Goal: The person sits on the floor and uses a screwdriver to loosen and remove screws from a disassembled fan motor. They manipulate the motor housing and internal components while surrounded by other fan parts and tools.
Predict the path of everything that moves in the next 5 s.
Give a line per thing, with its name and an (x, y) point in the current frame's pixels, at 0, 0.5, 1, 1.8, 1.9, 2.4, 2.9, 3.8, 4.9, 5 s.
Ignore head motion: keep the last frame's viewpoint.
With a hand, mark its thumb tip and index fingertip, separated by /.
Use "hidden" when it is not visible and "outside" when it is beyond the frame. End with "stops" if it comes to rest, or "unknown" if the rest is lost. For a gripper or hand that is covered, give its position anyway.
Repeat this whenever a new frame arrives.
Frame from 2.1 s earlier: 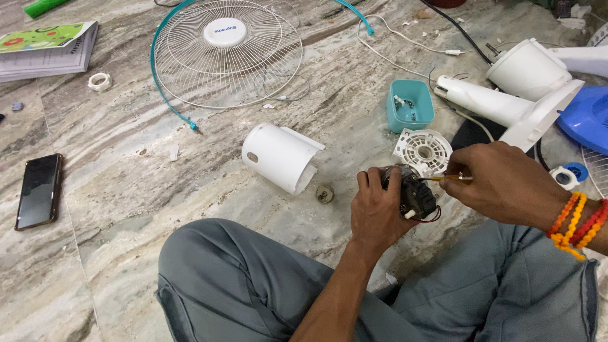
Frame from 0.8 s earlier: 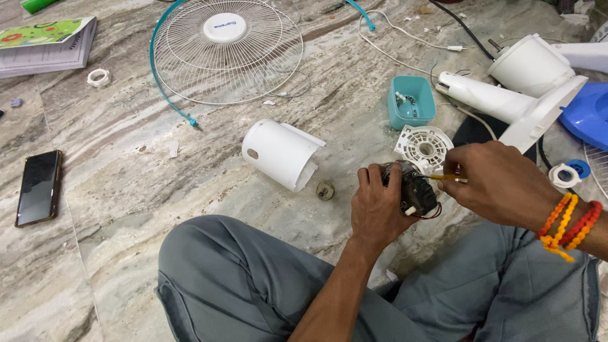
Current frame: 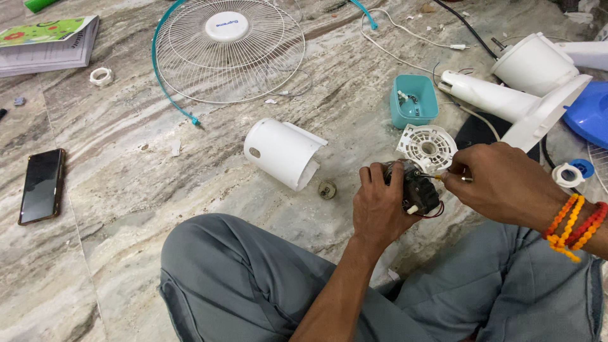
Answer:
yellow-handled screwdriver: (442, 176) (442, 175) (443, 172) (444, 175) (444, 174) (443, 175) (442, 176) (452, 157) (432, 160) (431, 161)
right hand: (443, 180)/(461, 180) (446, 179)/(463, 180) (440, 181)/(461, 177) (443, 183)/(454, 174) (448, 182)/(467, 185) (439, 180)/(461, 181) (435, 182)/(452, 175) (449, 167)/(450, 180) (422, 168)/(435, 181) (421, 171)/(431, 181)

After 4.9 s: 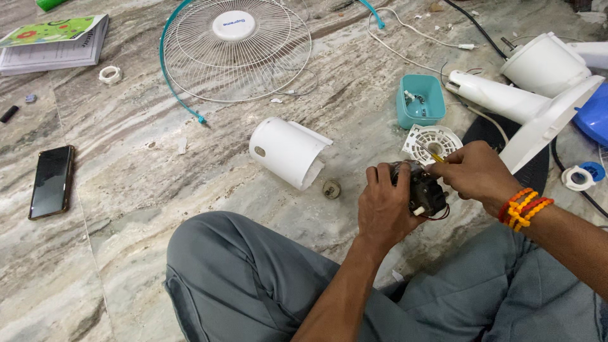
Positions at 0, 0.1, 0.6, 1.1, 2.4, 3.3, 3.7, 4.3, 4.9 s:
black fan motor: (417, 189) (417, 189) (417, 189) (417, 188) (417, 189) (418, 187) (419, 185) (396, 168) (407, 174)
yellow-handled screwdriver: (439, 160) (438, 160) (437, 160) (437, 160) (437, 160) (444, 158) (469, 156) (430, 204) (456, 202)
left hand: (429, 216)/(405, 166) (429, 216)/(406, 166) (431, 215)/(405, 167) (429, 215)/(405, 166) (431, 216)/(405, 166) (430, 214)/(405, 165) (436, 213)/(406, 164) (417, 194)/(379, 147) (416, 199)/(393, 151)
right hand: (429, 168)/(441, 180) (428, 170)/(438, 180) (426, 173)/(435, 180) (425, 172)/(435, 180) (428, 170)/(435, 181) (427, 173)/(438, 180) (450, 166)/(464, 169) (426, 215)/(421, 207) (447, 207)/(450, 206)

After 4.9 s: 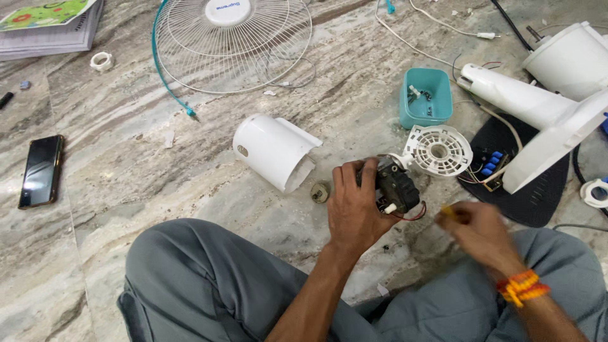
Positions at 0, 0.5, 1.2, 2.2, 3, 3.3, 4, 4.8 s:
yellow-handled screwdriver: (449, 213) (418, 158) (410, 156) (429, 187) (425, 183) (425, 184) (425, 186) (419, 185)
left hand: (400, 212)/(376, 159) (399, 218)/(382, 163) (401, 217)/(383, 163) stops
right hand: (439, 219)/(442, 217) (402, 171)/(410, 177) (403, 172)/(416, 172) (428, 195)/(435, 187) (420, 185)/(449, 204) (424, 184)/(448, 204) (420, 184)/(437, 203) (415, 194)/(440, 201)

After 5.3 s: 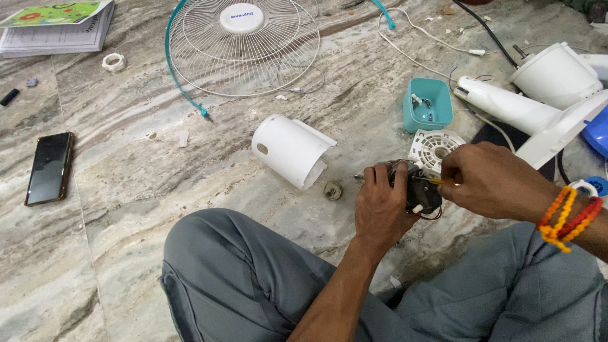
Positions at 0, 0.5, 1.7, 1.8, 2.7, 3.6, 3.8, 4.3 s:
right hand: (441, 190)/(452, 187) (437, 181)/(447, 175) (441, 182)/(457, 178) (443, 184)/(458, 179) (438, 178)/(468, 185) (437, 179)/(462, 183) (435, 182)/(461, 180) (438, 180)/(459, 178)

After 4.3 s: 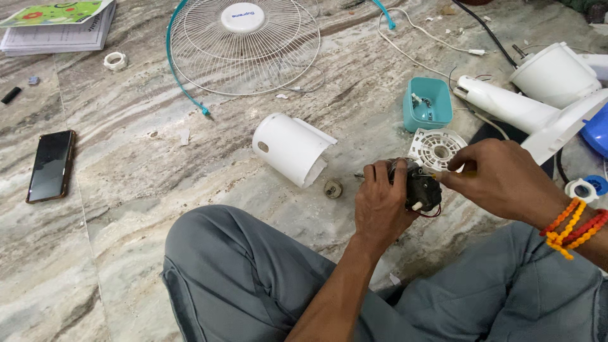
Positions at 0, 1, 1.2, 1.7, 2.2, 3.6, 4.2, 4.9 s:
yellow-handled screwdriver: (439, 174) (439, 174) (439, 174) (438, 175) (441, 174) (448, 154) (438, 147) (423, 151)
right hand: (438, 177)/(459, 175) (440, 178)/(459, 176) (440, 175)/(461, 177) (439, 177)/(454, 173) (441, 177)/(458, 171) (454, 162)/(464, 160) (424, 171)/(439, 173) (418, 174)/(432, 169)

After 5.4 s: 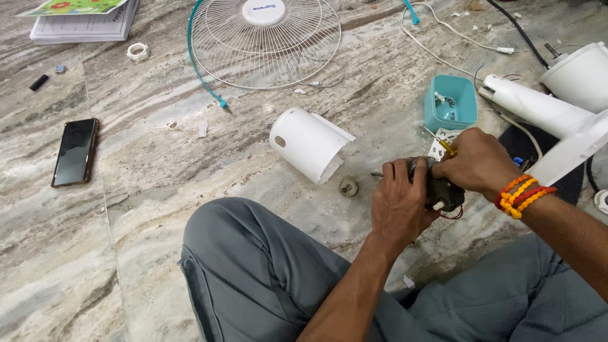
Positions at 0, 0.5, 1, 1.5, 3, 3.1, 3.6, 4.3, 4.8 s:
yellow-handled screwdriver: (447, 146) (450, 144) (447, 145) (446, 145) (474, 166) (473, 174) (465, 174) (465, 175) (465, 170)
right hand: (438, 171)/(454, 169) (438, 171)/(458, 170) (433, 172)/(456, 171) (436, 171)/(453, 168) (474, 176)/(483, 167) (474, 182)/(486, 179) (473, 181)/(484, 182) (466, 179)/(481, 177) (466, 176)/(482, 168)

